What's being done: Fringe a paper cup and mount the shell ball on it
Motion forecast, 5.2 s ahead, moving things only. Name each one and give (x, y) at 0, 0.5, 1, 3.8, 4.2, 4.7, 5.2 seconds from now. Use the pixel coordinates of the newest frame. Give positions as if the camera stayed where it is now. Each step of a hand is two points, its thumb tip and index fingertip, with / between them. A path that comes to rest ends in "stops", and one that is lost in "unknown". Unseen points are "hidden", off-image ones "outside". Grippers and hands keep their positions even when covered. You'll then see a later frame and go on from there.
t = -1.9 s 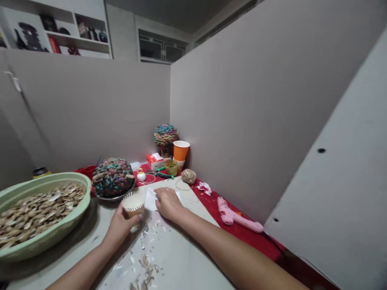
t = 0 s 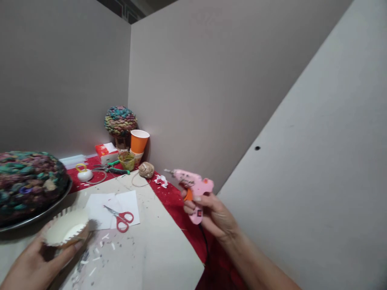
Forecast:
fringed paper cup: (71, 230) (72, 230) (73, 229) (85, 222) (85, 222) (85, 222) (78, 226)
pink hot glue gun: (193, 187) (144, 181) (141, 190) (165, 175) (171, 172) (173, 170) (144, 190)
red-handled scissors: (120, 217) (120, 217) (120, 217) (120, 217) (128, 216) (136, 219) (131, 218)
right hand: (197, 197)/(189, 191) (132, 192)/(138, 197) (129, 204)/(137, 209) (144, 181)/(148, 186) (150, 177)/(152, 182) (153, 176)/(153, 182) (138, 202)/(142, 200)

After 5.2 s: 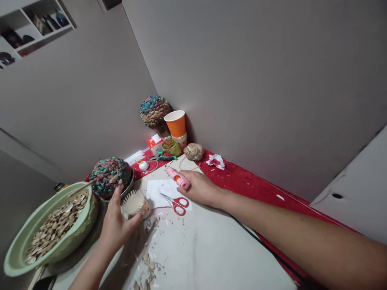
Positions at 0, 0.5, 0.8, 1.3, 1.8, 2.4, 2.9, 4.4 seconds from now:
pink hot glue gun: (178, 178) (175, 183) (178, 174) (194, 160) (206, 160) (147, 162) (125, 174) (134, 174)
red-handled scissors: (176, 203) (176, 203) (183, 197) (196, 190) (199, 190) (175, 223) hidden hidden
white paper sheet: (162, 193) (165, 193) (170, 187) (187, 178) (197, 178) (206, 174) stops
multicolored shell ball on a stick: (111, 178) (111, 178) (111, 178) (111, 178) (111, 178) (111, 178) (113, 183) (103, 165)
left hand: (139, 208)/(121, 183) (136, 206)/(118, 184) (135, 206)/(118, 184) (131, 215)/(116, 194) (90, 231)/(93, 220) (80, 197)/(88, 201) (92, 187)/(100, 185) (107, 212)/(111, 219)
right hand: (181, 188)/(184, 187) (183, 191)/(181, 188) (186, 182)/(183, 180) (199, 167)/(195, 166) (210, 167)/(208, 168) (129, 177)/(144, 172) (110, 182)/(119, 183) (118, 190)/(131, 187)

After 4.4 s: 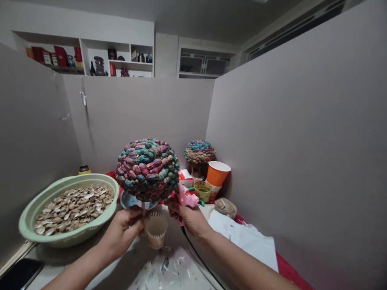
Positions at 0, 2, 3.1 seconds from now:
multicolored shell ball on a stick: (148, 170) (161, 167) (145, 167)
left hand: (151, 220)/(149, 230) (153, 216)/(155, 219) (143, 215)/(149, 217)

